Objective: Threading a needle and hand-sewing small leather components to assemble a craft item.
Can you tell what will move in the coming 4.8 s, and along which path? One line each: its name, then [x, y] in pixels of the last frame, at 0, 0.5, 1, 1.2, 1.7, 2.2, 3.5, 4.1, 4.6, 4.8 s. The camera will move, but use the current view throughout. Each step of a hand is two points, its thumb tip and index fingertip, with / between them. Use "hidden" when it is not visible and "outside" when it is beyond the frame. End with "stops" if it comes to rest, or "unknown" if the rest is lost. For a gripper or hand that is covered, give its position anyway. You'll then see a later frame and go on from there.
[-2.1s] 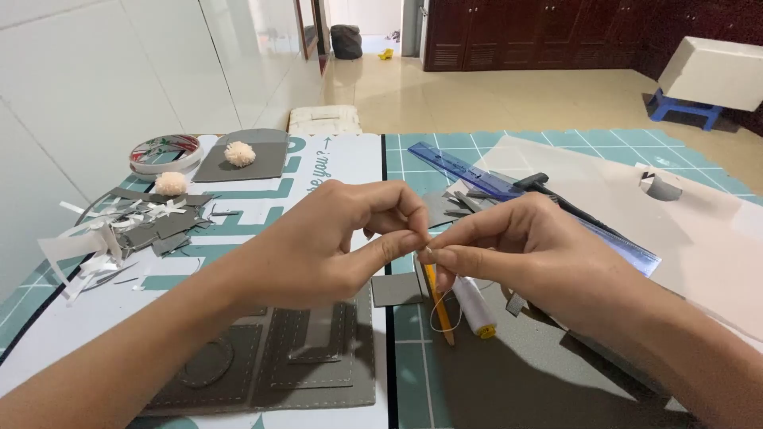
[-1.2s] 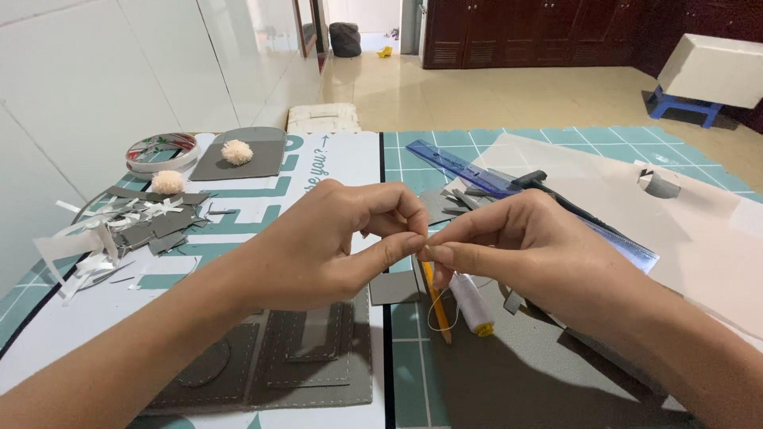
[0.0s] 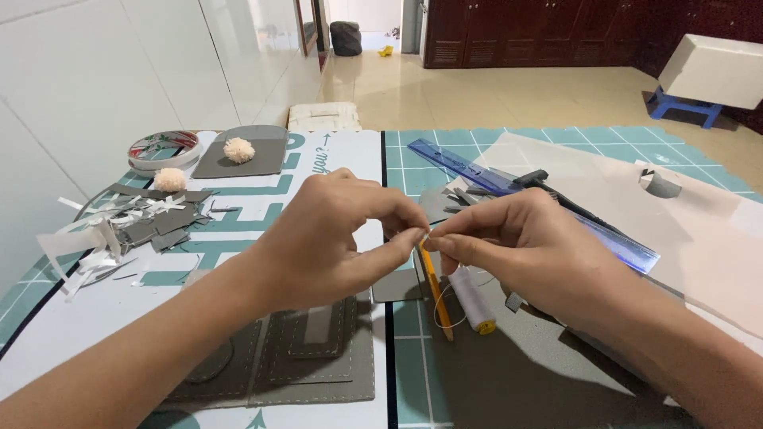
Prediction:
white thread strand: [427, 242] [428, 235] [450, 213] [454, 199] [435, 219] [431, 217] [434, 230] [425, 228] stops
left hand: [420, 237]/[425, 239] [421, 233]/[426, 231] [400, 208]/[398, 206] [406, 210]/[406, 212] [416, 216]/[417, 209] [423, 211]/[423, 215] [425, 214]/[422, 224] [414, 231]/[408, 231] [417, 227]/[414, 234] [417, 226]/[415, 235]
right hand: [430, 239]/[423, 264] [438, 234]/[419, 253] [452, 217]/[436, 227] [460, 197]/[427, 203] [432, 227]/[412, 217] [431, 226]/[416, 225] [433, 236]/[422, 251] [434, 234]/[421, 231] [438, 228]/[431, 229] [439, 231]/[435, 229]

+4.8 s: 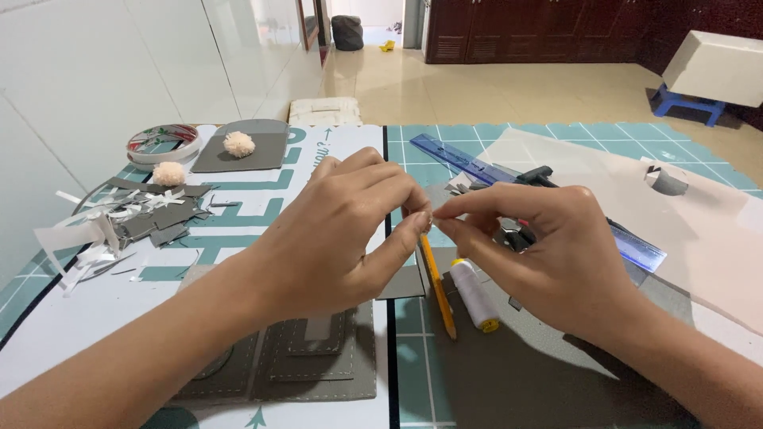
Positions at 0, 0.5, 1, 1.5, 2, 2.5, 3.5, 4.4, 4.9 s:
white thread strand: [432, 219] [434, 225] [443, 217] [441, 219] [431, 210] [428, 234] [427, 234] [443, 240] [444, 239]
left hand: [423, 221]/[419, 230] [426, 222]/[421, 224] [433, 219]/[444, 217] [438, 226]/[435, 221] [420, 190]/[420, 195] [425, 200]/[427, 205] [426, 197]/[425, 208] [448, 237]/[448, 252] [453, 239]/[451, 251]
right hand: [444, 226]/[440, 224] [443, 232]/[428, 231] [452, 222]/[440, 223] [446, 229]/[434, 231] [447, 224]/[427, 225] [435, 234]/[419, 224] [433, 237]/[408, 225] [451, 207]/[432, 204] [454, 198]/[435, 196]

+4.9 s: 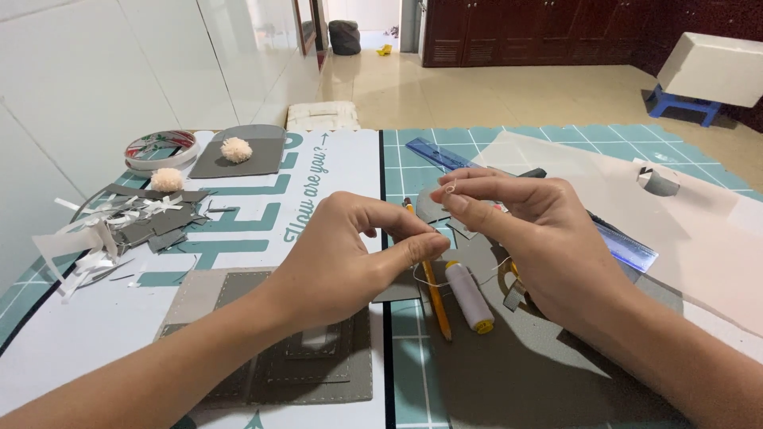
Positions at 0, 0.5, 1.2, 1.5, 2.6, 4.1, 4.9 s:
white thread strand: [439, 242] [446, 223] [427, 236] [424, 242] [426, 228] [431, 234] [428, 242]
left hand: [447, 241]/[447, 254] [429, 216]/[420, 179] [416, 201]/[415, 213] [423, 208]/[411, 214] [424, 207]/[417, 205] [433, 241]/[440, 235] [429, 254]/[432, 252]
right hand: [448, 201]/[430, 200] [448, 203]/[431, 204] [432, 233]/[416, 237] [431, 235]/[411, 239] [436, 223]/[415, 227] [434, 228]/[408, 220] [434, 225]/[413, 223]

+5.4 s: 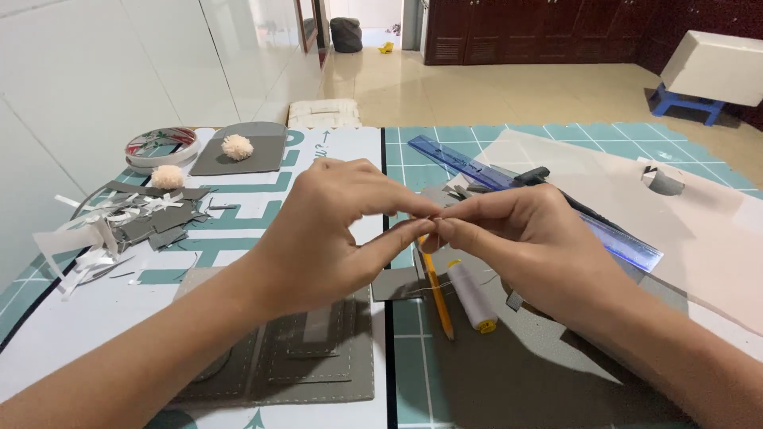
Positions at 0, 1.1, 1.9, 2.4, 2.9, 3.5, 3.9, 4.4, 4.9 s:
white thread strand: [432, 234] [469, 222] [434, 222] [435, 224] [433, 231] [428, 231] [433, 224] [436, 221] [429, 222]
left hand: [432, 229]/[441, 219] [420, 204]/[405, 210] [422, 217]/[423, 215] [434, 229]/[426, 231] [440, 230]/[447, 210] [431, 212]/[426, 220] [415, 209]/[426, 189] [422, 220]/[436, 212] [416, 216]/[413, 211]
right hand: [435, 220]/[417, 243] [461, 204]/[444, 211] [431, 224]/[417, 237] [438, 217]/[425, 228] [431, 224]/[421, 238] [427, 238]/[414, 243] [433, 230]/[417, 230] [438, 224]/[420, 224] [433, 226]/[424, 224]

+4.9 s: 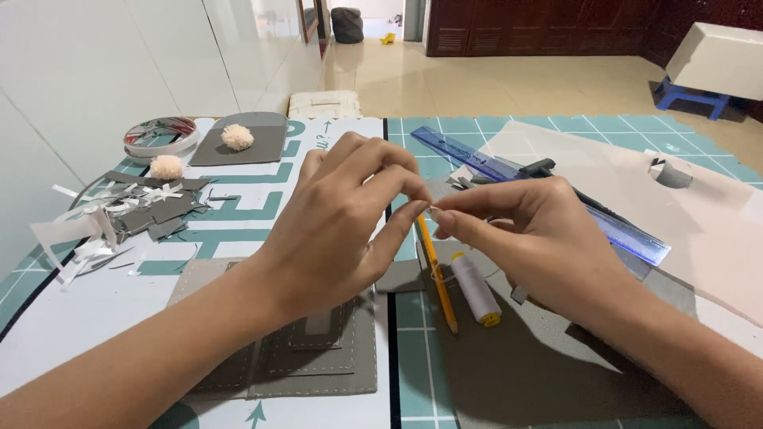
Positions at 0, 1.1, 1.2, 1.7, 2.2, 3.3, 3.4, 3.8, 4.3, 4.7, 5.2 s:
left hand: [420, 207]/[417, 202] [424, 217]/[420, 231] [424, 218]/[420, 231] [424, 212]/[418, 222] [430, 202]/[427, 227] [434, 205]/[430, 205] [431, 197]/[426, 203] [425, 192]/[424, 199] [422, 183]/[420, 184] [429, 187]/[427, 197] [452, 231]/[451, 233]
right hand: [436, 218]/[427, 216] [435, 229]/[430, 237] [438, 229]/[432, 238] [437, 213]/[426, 231] [443, 214]/[434, 225] [449, 213]/[440, 222] [449, 207]/[428, 216] [433, 234]/[416, 240] [430, 238]/[416, 241] [434, 225]/[414, 217] [448, 200]/[429, 206]

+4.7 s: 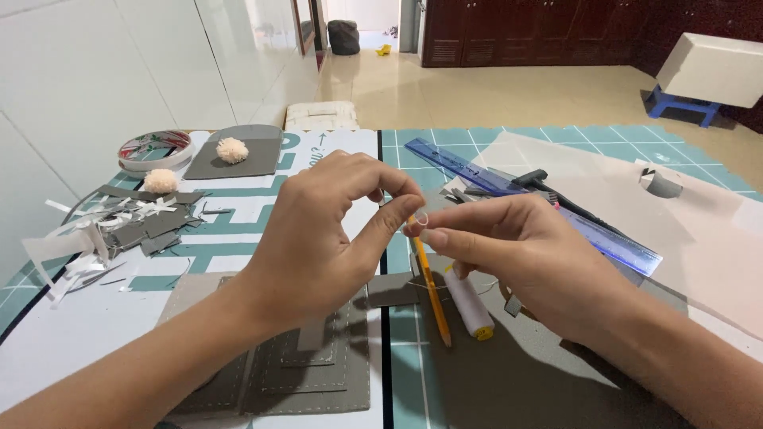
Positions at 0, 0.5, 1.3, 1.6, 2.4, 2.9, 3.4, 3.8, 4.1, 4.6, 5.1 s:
white thread strand: [422, 226] [437, 232] [443, 249] [444, 246] [425, 241] [424, 241] [421, 234] [421, 231] [428, 245] [431, 252] [433, 253]
left hand: [419, 203]/[418, 212] [444, 246]/[443, 247] [435, 264]/[443, 279] [430, 268]/[442, 282] [421, 230]/[428, 228] [422, 228]/[419, 237] [421, 217]/[420, 237] [416, 210]/[428, 229] [442, 257]/[454, 255] [443, 275]/[448, 288] [443, 278]/[441, 299]
right hand: [427, 239]/[407, 231] [439, 214]/[421, 219] [442, 213]/[427, 212] [446, 211]/[430, 208] [427, 238]/[407, 239] [424, 240]/[402, 233] [431, 236]/[415, 239] [431, 236]/[418, 241] [432, 229]/[421, 231] stops

